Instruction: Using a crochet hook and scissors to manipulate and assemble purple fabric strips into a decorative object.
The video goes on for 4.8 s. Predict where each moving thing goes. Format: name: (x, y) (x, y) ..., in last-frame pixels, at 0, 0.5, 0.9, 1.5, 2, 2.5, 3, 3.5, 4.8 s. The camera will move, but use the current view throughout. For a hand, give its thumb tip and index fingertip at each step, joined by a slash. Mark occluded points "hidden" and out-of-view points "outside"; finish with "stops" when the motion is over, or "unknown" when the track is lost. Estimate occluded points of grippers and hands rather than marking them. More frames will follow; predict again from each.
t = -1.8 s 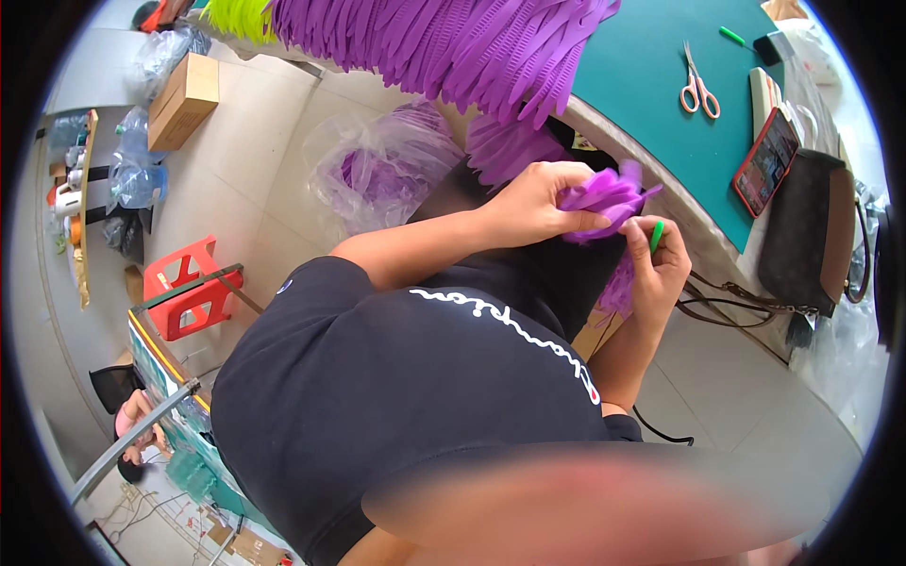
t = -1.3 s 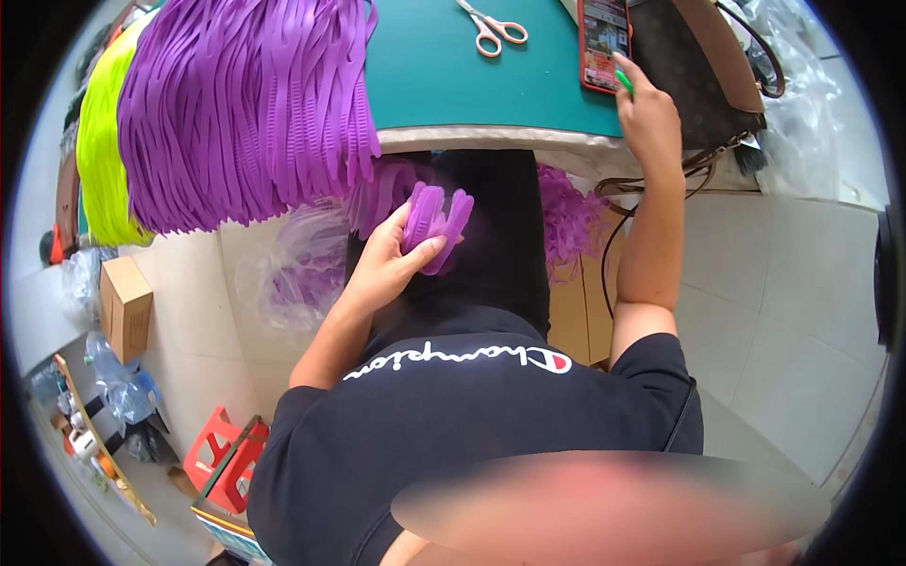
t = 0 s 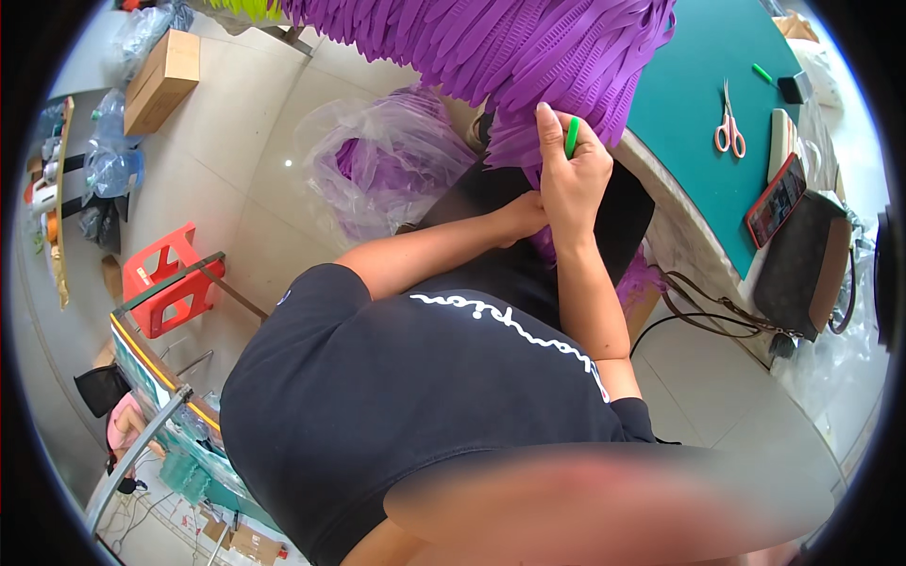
green-handled crochet hook: (572, 137) (535, 125) (544, 127) (642, 209) (673, 253) (708, 260) (770, 330) (792, 245) (784, 216)
bundle of purple strips: (542, 238) (548, 232) (554, 226) (565, 216) (615, 207) (615, 211) (618, 339) (584, 243) (592, 243)
left hand: (571, 212)/(578, 207) (567, 204)/(577, 197) (566, 205)/(575, 200) (575, 206)/(581, 207) (608, 209)/(612, 193) (618, 252)/(614, 242) (592, 357)/(603, 343) (585, 237)/(590, 230) (603, 264)/(609, 228)
right hand: (543, 110)/(543, 120) (508, 109)/(501, 112) (516, 105)/(499, 104) (614, 199)/(622, 190) (650, 236)/(649, 238) (692, 238)/(691, 235) (788, 316)/(784, 298) (809, 251)/(816, 244) (791, 196)/(796, 196)

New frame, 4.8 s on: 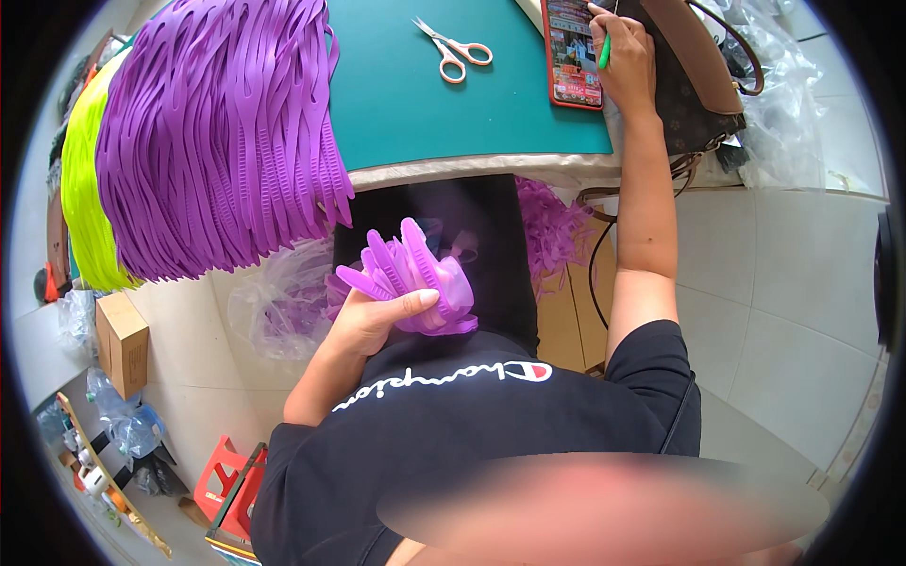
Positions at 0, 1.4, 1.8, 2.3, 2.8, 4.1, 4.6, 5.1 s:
green-handled crochet hook: (606, 48) (632, 132) (602, 141) (506, 237) (495, 232) (491, 241) (467, 273) (671, 143)
bundle of purple strips: (413, 283) (405, 267) (405, 270) (385, 253) (382, 260) (382, 272) (383, 270) (410, 317)
left hand: (432, 295)/(427, 252) (420, 263)/(415, 243) (425, 266)/(422, 247) (409, 244)/(403, 229) (405, 248)/(401, 232) (405, 260)/(401, 245) (408, 264)/(404, 253) (429, 359)/(423, 348)
right hand: (592, 24)/(597, 18) (622, 100)/(622, 84) (586, 108)/(588, 91) (473, 236)/(460, 234) (465, 231)/(449, 234) (451, 251)/(439, 246) (428, 262)/(432, 255) (622, 113)/(610, 102)

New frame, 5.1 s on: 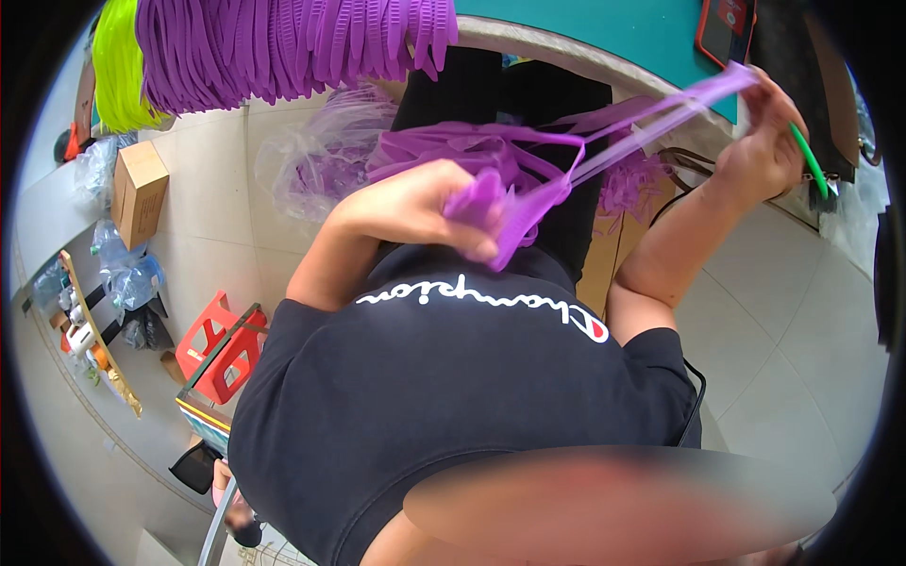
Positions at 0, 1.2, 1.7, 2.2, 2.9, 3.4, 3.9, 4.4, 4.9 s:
green-handled crochet hook: (807, 153) (610, 154) hidden hidden (829, 342) (843, 333) (815, 260) (545, 227) (629, 181)
bundle of purple strips: (488, 198) (479, 133) (417, 152) (299, 161) (432, 149) (464, 154) (437, 140) (427, 169) (424, 161)
single purple strip: hidden hidden (652, 197) (659, 192) (731, 203) (704, 197) (670, 162) hidden hidden
left hand: (491, 255)/(486, 241) (508, 123)/(508, 123) (342, 110)/(307, 65) (176, 169)/(152, 163) (544, 175)/(546, 156) (500, 169)/(500, 162) (439, 110)/(454, 114) (419, 139)/(436, 147) (381, 118)/(414, 117)
right hand: (774, 97)/(765, 80) (560, 115)/(565, 120) (794, 252)/(787, 252) (828, 272)/(825, 270) unknown

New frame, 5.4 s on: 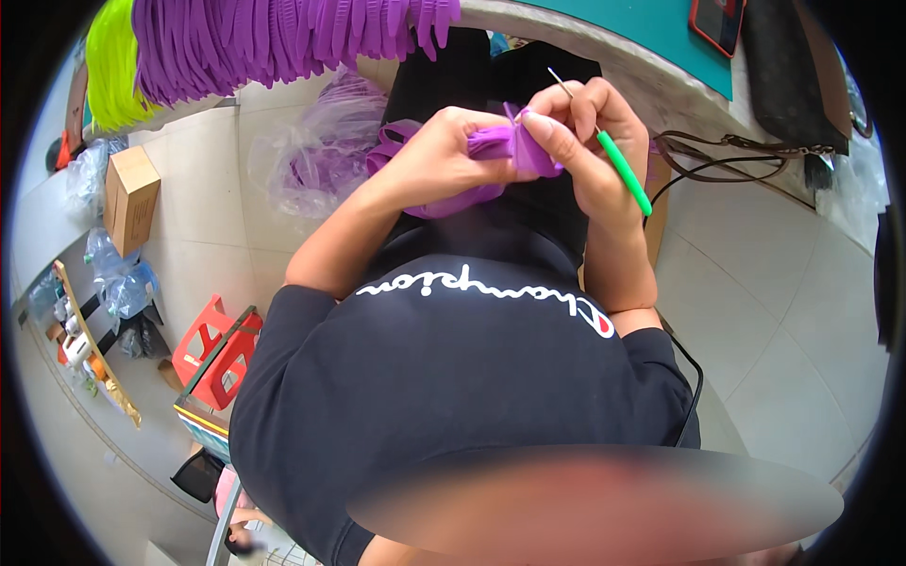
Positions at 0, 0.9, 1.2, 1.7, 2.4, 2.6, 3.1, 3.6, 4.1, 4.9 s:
green-handled crochet hook: (614, 158) (610, 213) (572, 205) (629, 175) (775, 298) (795, 325) (825, 372) (852, 370) hidden outside
bundle of purple strips: (488, 156) (480, 127) (477, 120) (465, 117) (440, 137) (425, 132) (391, 129) (434, 142) (462, 135) (501, 120)
single purple strip: hidden (509, 92) (505, 86) (504, 103) (602, 157) (648, 154) (770, 191) (761, 206) (713, 113) (549, 19)
left hand: (521, 179)/(523, 156) (509, 112)/(508, 113) (507, 104)/(512, 110) (496, 102)/(499, 108) (439, 80)/(432, 79) (400, 73)/(394, 69) (326, 89)/(320, 80) (417, 127)/(433, 102) (600, 154)/(573, 119) (537, 57)/(539, 61)
right hand: (540, 121)/(585, 133) (569, 159)/(560, 143) (521, 184)/(534, 159) (572, 119)/(559, 159) (772, 274)/(769, 271) (828, 305)/(820, 297) (870, 346)/(866, 354) unknown

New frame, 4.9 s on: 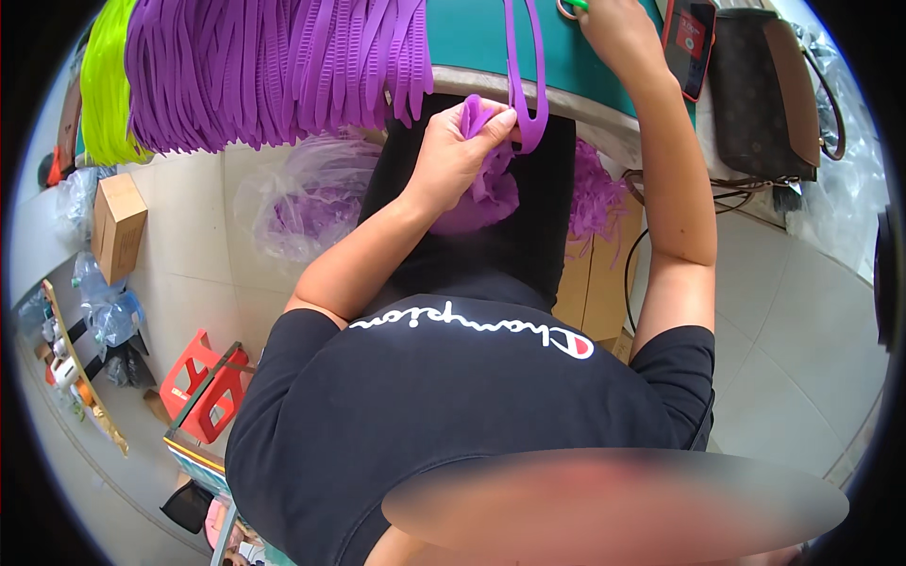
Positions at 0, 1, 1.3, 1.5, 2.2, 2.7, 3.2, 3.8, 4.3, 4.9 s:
green-handled crochet hook: (575, 4) (628, 182) (630, 181) (633, 177) (642, 154) (651, 52) outside outside outside (716, 119)
pink-handled scissors: (566, 8) (571, 160) (571, 157) (575, 153) (578, 128) (632, 43) (645, 55) stops
bundle of purple strips: (481, 177) (489, 169) (490, 169) (492, 169) (496, 160) (456, 210) (490, 181) (417, 195) (465, 204) (449, 198)
single purple strip: (528, 78) (547, 73) (548, 73) (549, 72) (552, 65) (559, 91) (568, 50) outside hidden hidden
left hand: (516, 117)/(518, 119) (525, 120)/(532, 124) (527, 123)/(531, 128) (527, 130)/(532, 133) (535, 149)/(537, 151) (490, 248)/(459, 249) (571, 197)/(566, 155) (392, 150)/(385, 121) (459, 219)/(450, 173) (408, 177)/(414, 162)
right hand: outside (581, 183)/(567, 175) (575, 178)/(570, 167) (576, 174)/(573, 160) (592, 145)/(582, 133) (641, 45)/(649, 33) outside unknown

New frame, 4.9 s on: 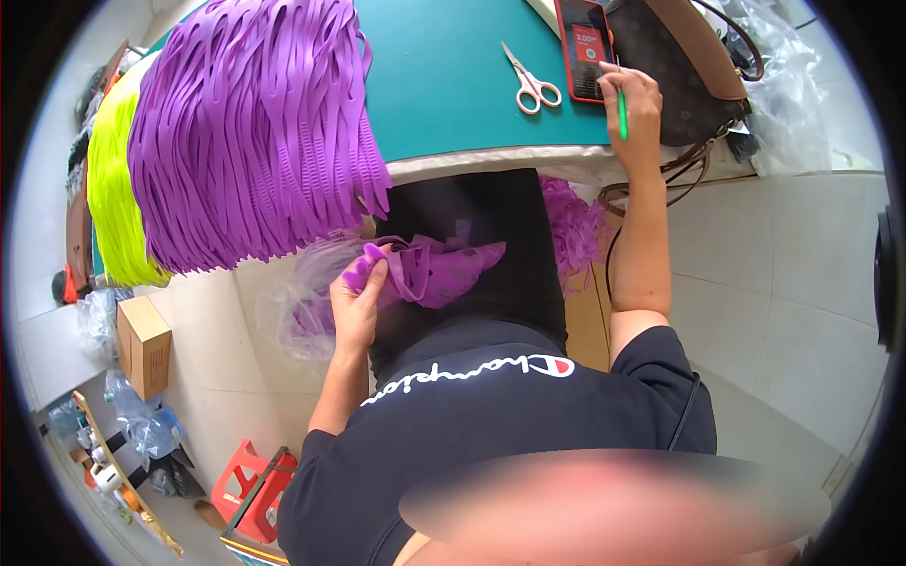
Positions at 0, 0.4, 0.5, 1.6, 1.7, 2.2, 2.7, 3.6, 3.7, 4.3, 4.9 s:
green-handled crochet hook: (621, 109) (621, 116) (624, 121) (531, 219) (530, 218) (526, 243) (595, 155) (498, 276) (493, 259) (633, 239) (669, 228)
bundle of purple strips: (422, 272) (426, 267) (426, 266) (436, 239) (435, 238) (435, 241) (452, 242) (435, 241) (433, 242) (428, 260) (382, 305)
single purple strip: hidden hidden hidden hidden hidden hidden hidden (442, 216) (443, 218) (519, 261) (516, 246)
left hand: (383, 263)/(386, 250) (387, 262)/(392, 251) (392, 258)/(396, 248) (443, 224)/(439, 207) (443, 224)/(438, 208) (449, 233)/(444, 215) (460, 245)/(464, 238) (445, 217)/(446, 218) (441, 217)/(443, 219) (414, 248)/(382, 191) (342, 292)/(347, 269)
right hand: (612, 80)/(615, 78) (604, 82)/(608, 80) (609, 86)/(613, 85) (497, 220)/(489, 221) (494, 219)/(486, 220) (484, 218)/(485, 219) (571, 157)/(556, 164) (468, 248)/(466, 240) (470, 243)/(472, 239) (609, 263)/(619, 249) (651, 201)/(659, 209)

